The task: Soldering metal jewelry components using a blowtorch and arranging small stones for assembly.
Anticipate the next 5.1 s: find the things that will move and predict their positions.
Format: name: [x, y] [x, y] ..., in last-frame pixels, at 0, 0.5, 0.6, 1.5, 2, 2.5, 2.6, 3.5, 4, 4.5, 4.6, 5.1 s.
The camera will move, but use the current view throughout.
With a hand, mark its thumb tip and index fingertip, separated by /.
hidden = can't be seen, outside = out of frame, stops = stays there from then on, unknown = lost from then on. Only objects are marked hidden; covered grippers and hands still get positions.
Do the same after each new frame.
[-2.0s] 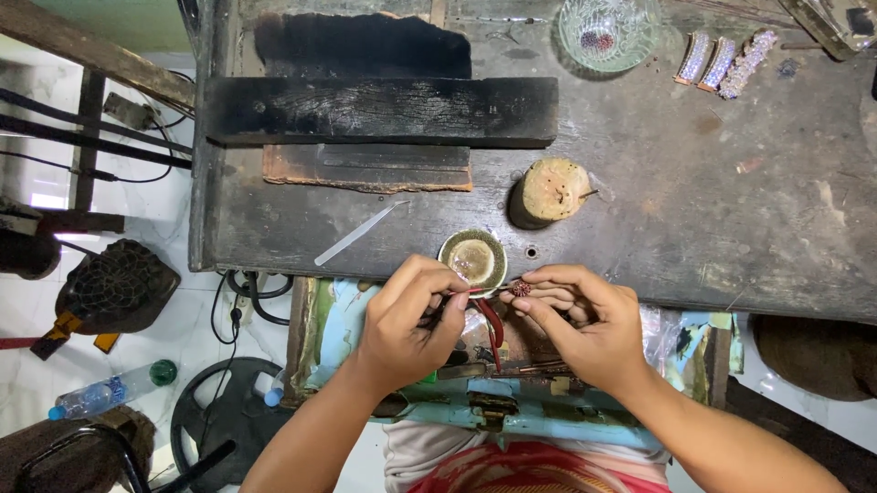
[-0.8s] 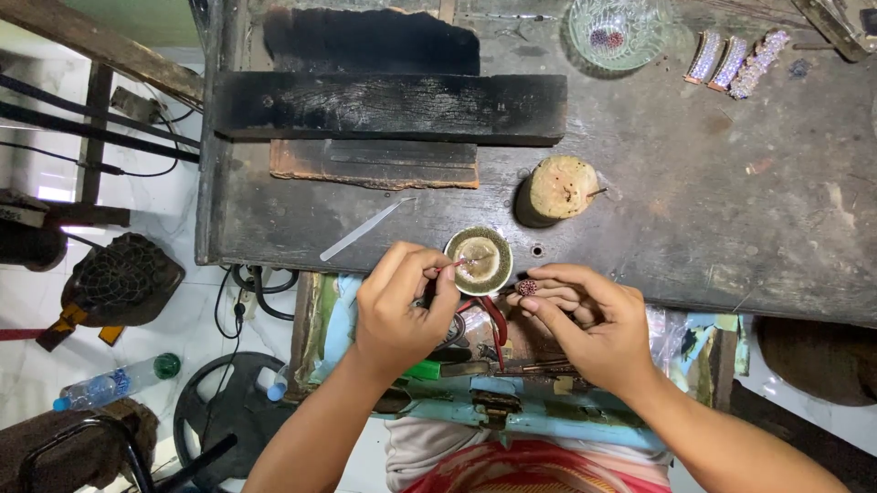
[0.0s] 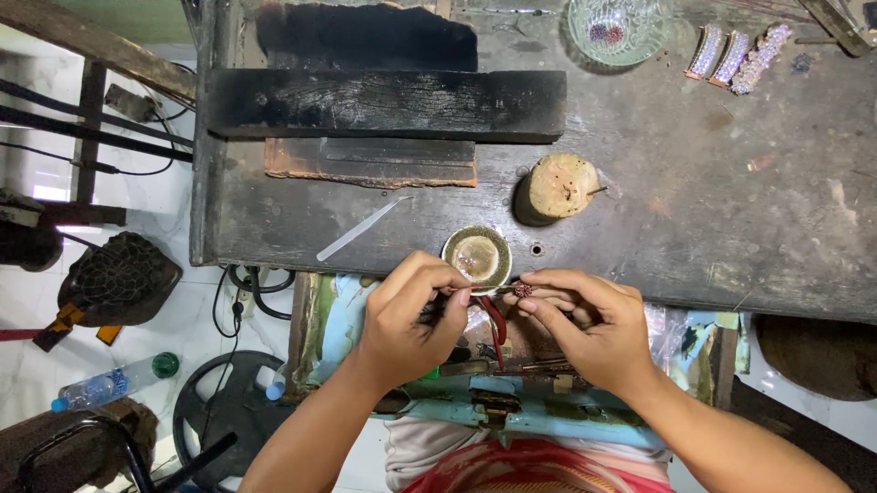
thin red-handled solder pick: [478, 288] [477, 288] [477, 288] [450, 262] [464, 269] [477, 289] [477, 288] [479, 290] [479, 290] [480, 291] [466, 282] [452, 262]
left hand: [463, 281]/[470, 287] [461, 282]/[471, 289] [462, 281]/[468, 287] [436, 258]/[444, 268] [446, 265]/[452, 274] [461, 283]/[468, 289] [462, 284]/[469, 289] [465, 284]/[475, 288] [463, 284]/[474, 288] [463, 285]/[472, 290] [453, 278]/[456, 280] [438, 261]/[447, 268]

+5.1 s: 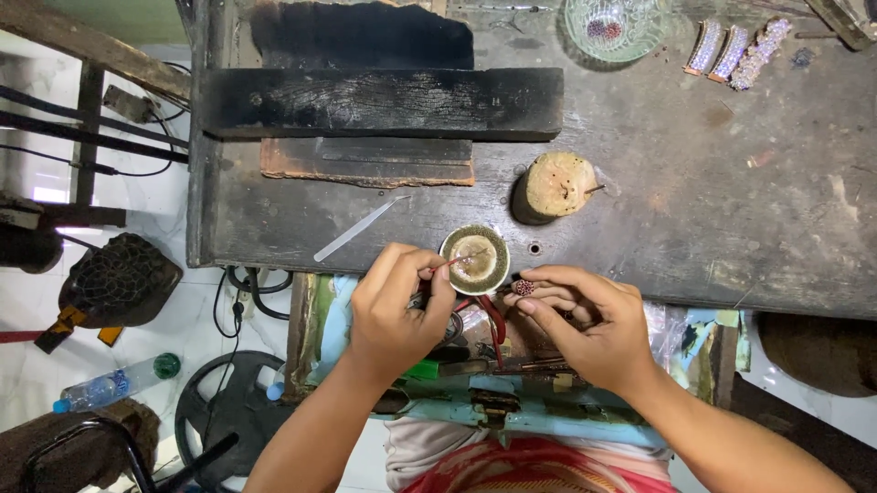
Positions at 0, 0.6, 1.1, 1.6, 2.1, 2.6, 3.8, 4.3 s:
thin red-handled solder pick: [451, 262] [455, 264] [475, 290] [480, 289] [480, 290] [479, 290] [451, 260] [464, 276]
left hand: [437, 260]/[446, 267] [442, 261]/[451, 268] [461, 285]/[468, 291] [465, 285]/[473, 288] [465, 284]/[476, 288] [465, 284]/[476, 287] [437, 261]/[446, 266] [449, 271]/[455, 277]

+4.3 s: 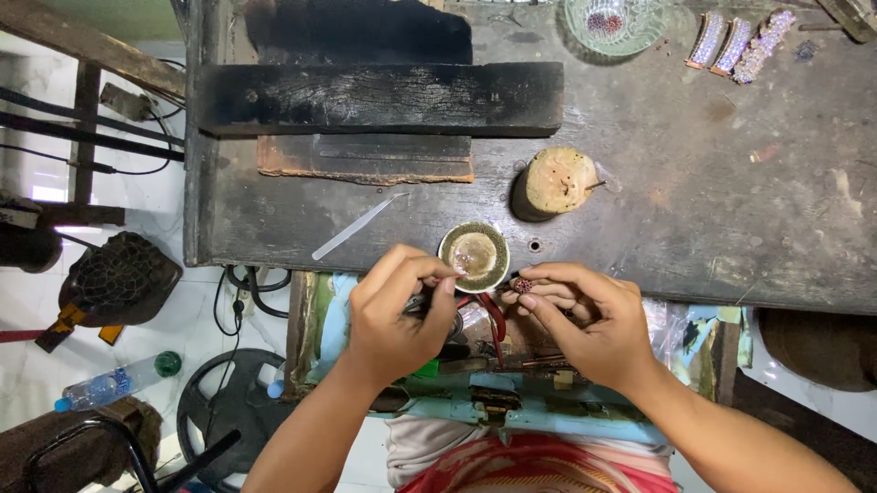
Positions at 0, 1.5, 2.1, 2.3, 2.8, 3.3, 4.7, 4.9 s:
thin red-handled solder pick: [463, 275] [478, 287] [449, 260] [457, 263] [475, 289] [476, 288] [448, 264] [458, 259]
small round copper jewelry piece: [521, 285] [519, 288] [520, 288] [521, 288] [519, 290] [516, 291] [522, 298] [535, 300]
left hand: [448, 270]/[454, 276] [465, 282]/[472, 288] [434, 258]/[444, 265] [439, 261]/[448, 268] [458, 283]/[465, 289] [461, 283]/[470, 290] [446, 266]/[444, 258] [436, 261]/[424, 235]
right hand: [527, 296]/[524, 273] [525, 297]/[522, 276] [527, 300]/[527, 274] [525, 299]/[525, 273] [527, 299]/[522, 276] [527, 299]/[519, 280] [533, 302]/[525, 276] [553, 310]/[546, 269]

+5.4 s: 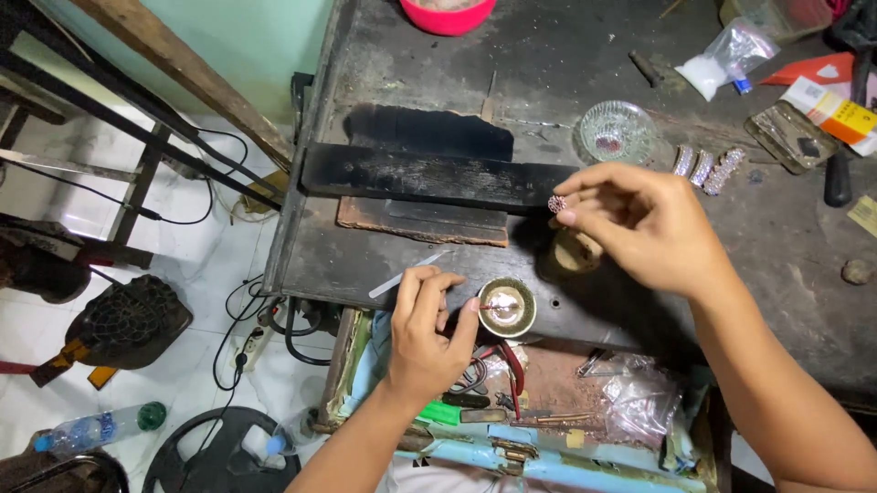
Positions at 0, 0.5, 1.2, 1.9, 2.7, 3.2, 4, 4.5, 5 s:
small round copper jewelry piece: [556, 204] [508, 169] [482, 172] [484, 191] stops
worn light-blue wooden drawer: [523, 408] [523, 408] [523, 408] [523, 408] [518, 425] [531, 382] [537, 408] stops
long metal blowtorch: hidden hidden hidden hidden hidden hidden [143, 458] [292, 391] [538, 348]
left hand: [471, 304]/[463, 281] [468, 299]/[459, 278] [468, 296]/[457, 276] [457, 313]/[450, 286] [476, 447]/[482, 432] [221, 207]/[221, 197] outside/[252, 464] [108, 453]/[67, 419] outside
right hand: [567, 218]/[562, 195] [519, 178]/[515, 165] [494, 181]/[487, 166] [571, 168]/[569, 118] [600, 459]/[593, 432] [565, 419]/[557, 400] outside [398, 449]/[372, 439] [530, 435]/[512, 416]

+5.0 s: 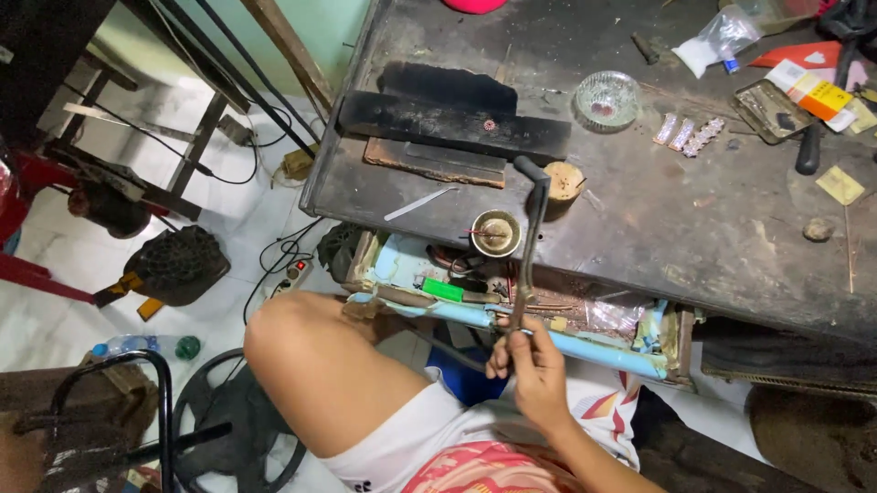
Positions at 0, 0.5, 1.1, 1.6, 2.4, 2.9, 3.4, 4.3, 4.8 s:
long metal blowtorch: [525, 267] [531, 261] [529, 240] [525, 237] [511, 246] [513, 260] [510, 245] [441, 209] [450, 209]
green lighter: [443, 289] [442, 297] [432, 349] [423, 271] [437, 229] [495, 194] [447, 241] [421, 231] [421, 231]
left hand: [45, 420]/[28, 417] [430, 294]/[435, 280] [458, 350]/[445, 339] [426, 291]/[413, 262] [428, 208]/[455, 204] [483, 162]/[508, 191] [468, 226]/[454, 258] [433, 255]/[428, 219] [439, 255]/[437, 220]
right hand: [512, 336]/[499, 322] [502, 303]/[485, 295] [492, 289]/[481, 282] [503, 302]/[491, 279] [499, 307]/[518, 267] [494, 328]/[520, 278] [489, 317]/[519, 261] [399, 391]/[385, 366] [401, 391]/[388, 354]

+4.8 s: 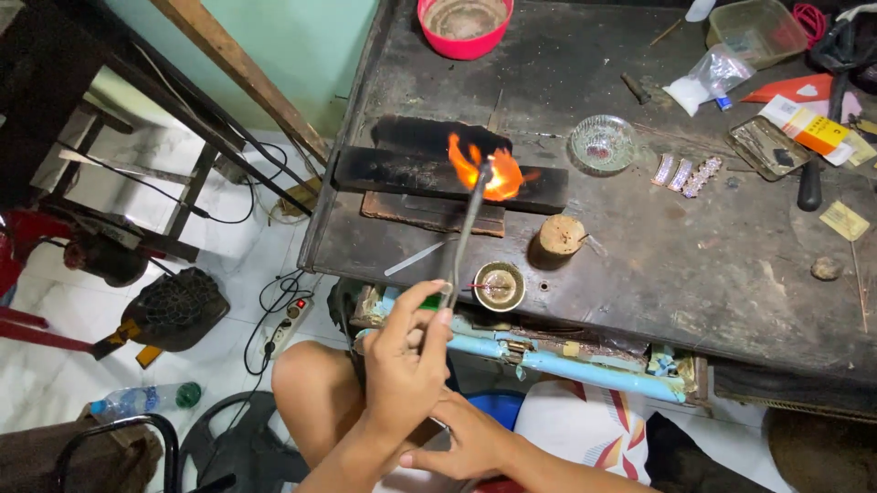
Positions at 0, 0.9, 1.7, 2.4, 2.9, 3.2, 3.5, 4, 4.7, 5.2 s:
long metal blowtorch: [455, 273] [455, 273] [444, 272] [447, 264] [443, 267] [440, 265] [445, 262] [441, 262] [442, 267] [450, 253]
left hand: [445, 321]/[442, 286] [442, 323]/[442, 284] [433, 317]/[433, 280] [436, 310]/[437, 270] [433, 314]/[432, 276] [431, 312]/[430, 273] [434, 311]/[435, 270] [430, 312]/[433, 268] [429, 322]/[433, 280] [426, 296]/[443, 263]
right hand: [409, 460]/[394, 417] [495, 403]/[492, 343] [602, 300]/[611, 286] stops

